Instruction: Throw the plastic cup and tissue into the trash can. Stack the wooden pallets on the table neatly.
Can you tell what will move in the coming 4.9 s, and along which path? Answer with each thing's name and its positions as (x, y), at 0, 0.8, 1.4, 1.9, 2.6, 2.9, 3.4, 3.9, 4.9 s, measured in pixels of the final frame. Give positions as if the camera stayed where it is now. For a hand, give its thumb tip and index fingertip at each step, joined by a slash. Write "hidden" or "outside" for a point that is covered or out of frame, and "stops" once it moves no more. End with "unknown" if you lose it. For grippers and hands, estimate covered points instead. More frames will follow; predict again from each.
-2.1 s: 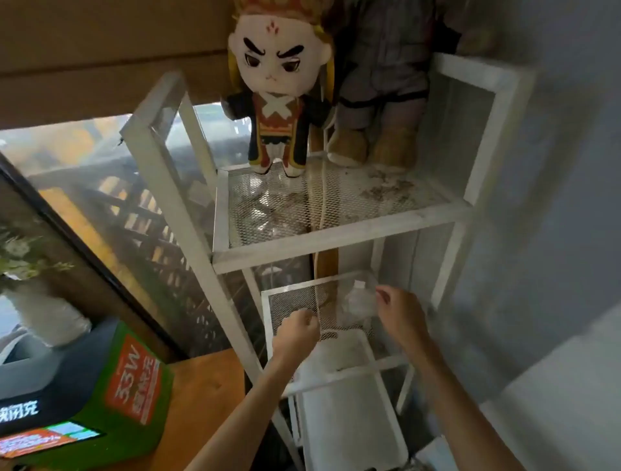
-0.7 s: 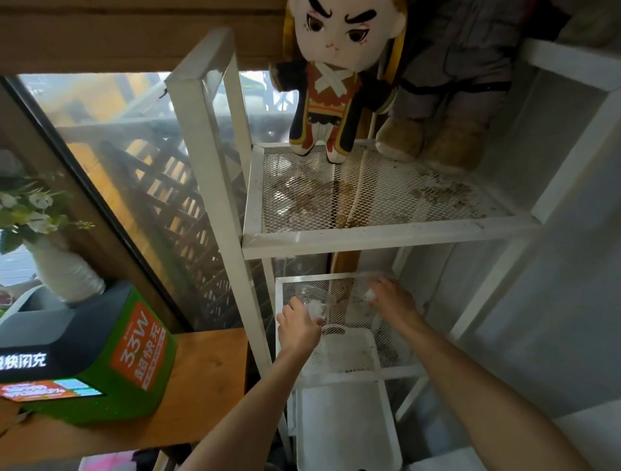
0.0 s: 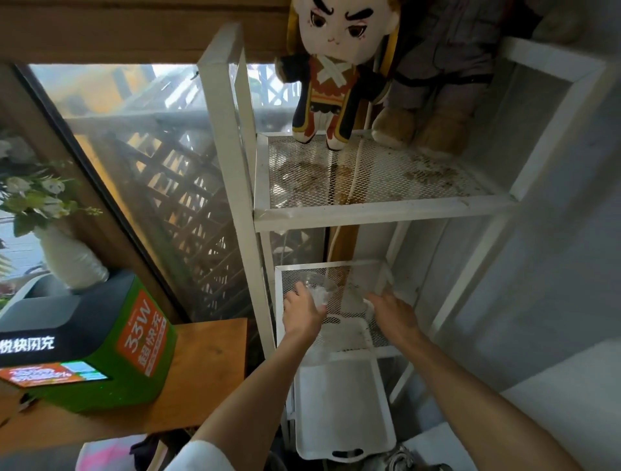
clear plastic cup: (315, 295) outside outside outside hidden hidden hidden hidden hidden
white tissue: (369, 302) (307, 454) outside outside hidden hidden hidden hidden hidden
left hand: (326, 306)/(303, 285) outside/(208, 462) outside outside outside outside outside unknown
right hand: (374, 308)/(364, 295) (299, 459)/(298, 444) outside outside outside outside outside unknown

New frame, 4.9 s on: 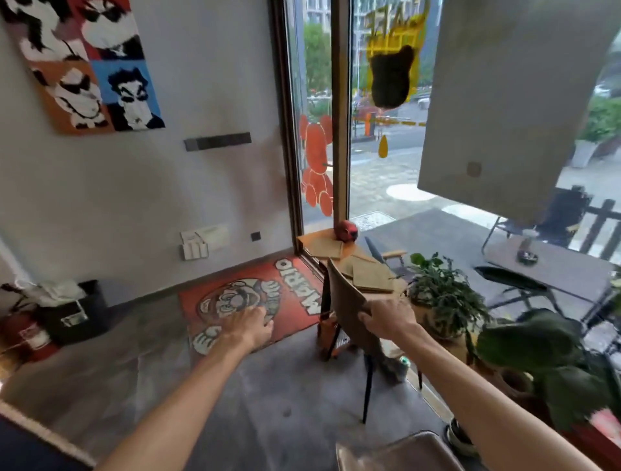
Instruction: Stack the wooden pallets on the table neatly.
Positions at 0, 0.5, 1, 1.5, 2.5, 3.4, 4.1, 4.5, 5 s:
left hand: (273, 319)/(263, 317) (256, 273)/(258, 273) (272, 229)/(275, 229) (300, 211)/(301, 214) (317, 238)/(313, 244) (319, 240)/(325, 240) (317, 241)/(323, 239) (356, 245)/(359, 249) (362, 262)/(365, 266)
right hand: (358, 313)/(364, 312) (316, 274)/(319, 275) (321, 236)/(324, 239) (334, 225)/(336, 230) (341, 244)/(345, 248) (333, 254)/(337, 255) (331, 252)/(337, 255) (374, 272)/(376, 278) (375, 285)/(375, 293)

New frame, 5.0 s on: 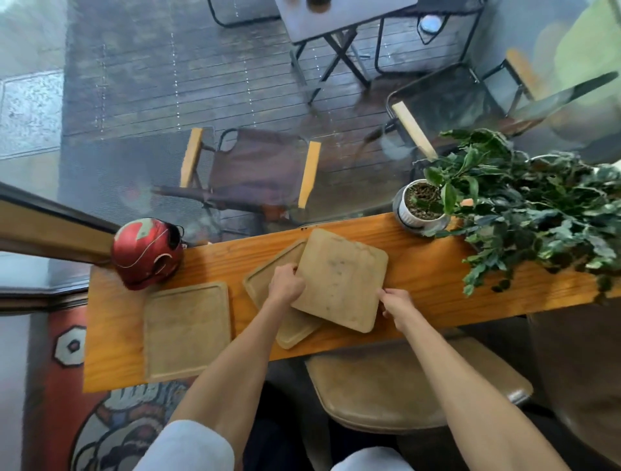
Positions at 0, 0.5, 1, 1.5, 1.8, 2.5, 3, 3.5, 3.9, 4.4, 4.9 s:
square wooden tray: (341, 280) (282, 244) (195, 344) (184, 347) (188, 332) (187, 332) (198, 336) (193, 338) (193, 338) (193, 338) hidden
square wooden tray: (281, 296) (281, 296) (281, 296) (281, 296) (281, 296) (281, 296) (281, 296) (281, 296) (290, 292) (318, 294) (183, 332)
left hand: (297, 281)/(298, 272) (186, 230)/(224, 245) (131, 345)/(140, 320) (129, 357)/(140, 340) (139, 345)/(144, 331) (141, 354)/(142, 330) (154, 355)/(151, 334) (196, 325)/(203, 316) (276, 310)/(250, 295) (289, 291)/(271, 277) (143, 330)/(138, 315)
right hand: (378, 290)/(381, 293) (354, 254)/(323, 266) (227, 339)/(242, 326) (213, 330)/(226, 313) (219, 318)/(225, 306) (215, 331)/(226, 317) (229, 343)/(242, 327) (300, 306)/(305, 298) (321, 279)/(330, 262) (349, 298)/(362, 284) (222, 359)/(232, 318)

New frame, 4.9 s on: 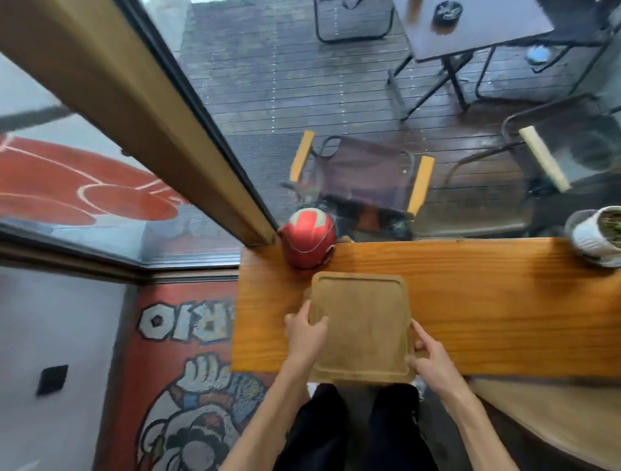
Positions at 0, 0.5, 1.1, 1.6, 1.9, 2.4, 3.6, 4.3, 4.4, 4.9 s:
square wooden tray: hidden hidden hidden hidden hidden hidden (393, 333) (405, 369) (405, 378) (411, 382)
square wooden tray: hidden hidden hidden hidden hidden hidden (378, 328) (381, 336) (381, 341) (384, 342)
square wooden tray: (360, 326) (349, 336) (348, 335) (348, 335) (348, 336) (356, 341) (379, 339) (382, 348) (382, 355) (385, 356)
left hand: (327, 317)/(309, 301) (310, 347)/(302, 318) (307, 355)/(298, 322) (314, 331)/(300, 324) (318, 324)/(301, 320) (325, 339)/(301, 324) (339, 350)/(331, 305) (338, 315)/(337, 321) (337, 320)/(337, 326) (343, 325)/(343, 326)
right hand: (409, 362)/(410, 321) (386, 364)/(397, 326) (378, 345)/(386, 327) (382, 329)/(399, 324) (381, 322)/(401, 320) (385, 335)/(399, 323) (403, 355)/(427, 306) (431, 322)/(431, 311) (434, 322)/(426, 314) (438, 324)/(429, 313)

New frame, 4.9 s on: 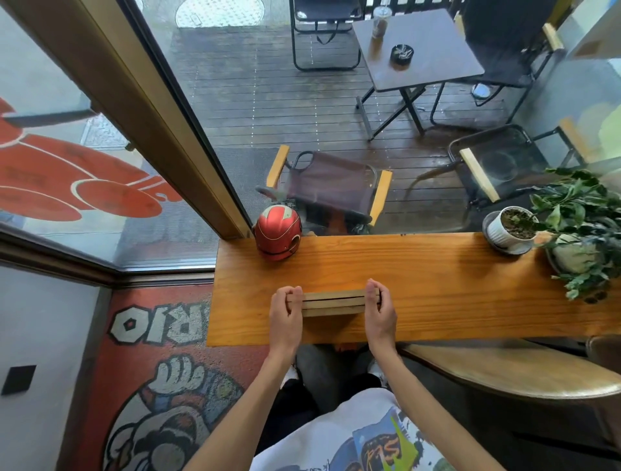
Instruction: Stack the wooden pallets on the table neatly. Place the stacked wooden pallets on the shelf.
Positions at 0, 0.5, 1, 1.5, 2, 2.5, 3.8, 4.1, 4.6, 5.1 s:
square wooden tray: (333, 295) (332, 295) (333, 293) (331, 294) (329, 275) hidden hidden hidden hidden hidden
square wooden tray: (333, 303) (332, 303) (333, 301) (331, 303) (330, 283) hidden hidden hidden hidden hidden
square wooden tray: (333, 312) (331, 311) (333, 309) (331, 312) (330, 296) (341, 295) (339, 304) (338, 306) (339, 292) (556, 286)
left hand: (300, 288)/(301, 292) (296, 289)/(300, 292) (295, 284)/(298, 296) (301, 317)/(294, 293) (300, 305)/(296, 288) (314, 295)/(312, 299) (307, 310)/(299, 307) (309, 296)/(288, 307) (306, 286)/(295, 291) (505, 244)/(476, 247)
right hand: (371, 284)/(368, 281) (371, 285)/(368, 280) (349, 313)/(367, 281) (365, 311)/(365, 286) (356, 306)/(358, 285) (368, 294)/(370, 296) (371, 305)/(378, 304) (365, 300)/(375, 310) (373, 287)/(371, 293) outside

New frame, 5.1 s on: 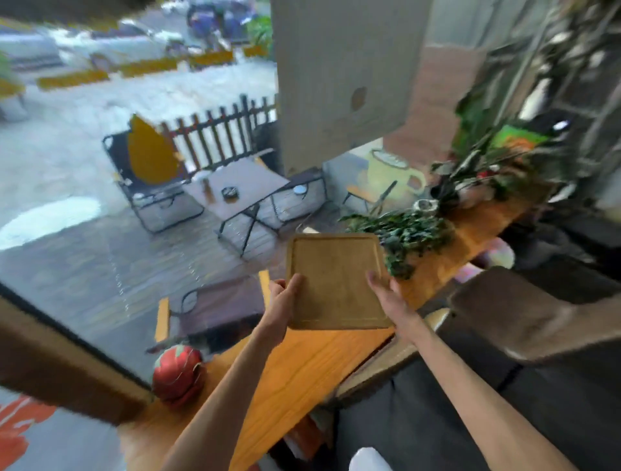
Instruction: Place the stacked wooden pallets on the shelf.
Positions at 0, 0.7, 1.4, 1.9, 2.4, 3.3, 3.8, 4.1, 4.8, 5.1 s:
square wooden tray: (337, 281) outside outside outside outside outside outside (620, 93) (589, 98) (590, 99)
left hand: (301, 275)/(294, 285) outside outside outside outside outside outside (618, 91)/(611, 94) (588, 96)/(582, 103) (588, 99)/(584, 102)
right hand: (368, 266)/(376, 269) outside outside outside outside outside outside outside/(617, 94) (592, 89)/(585, 99) (592, 92)/(588, 99)

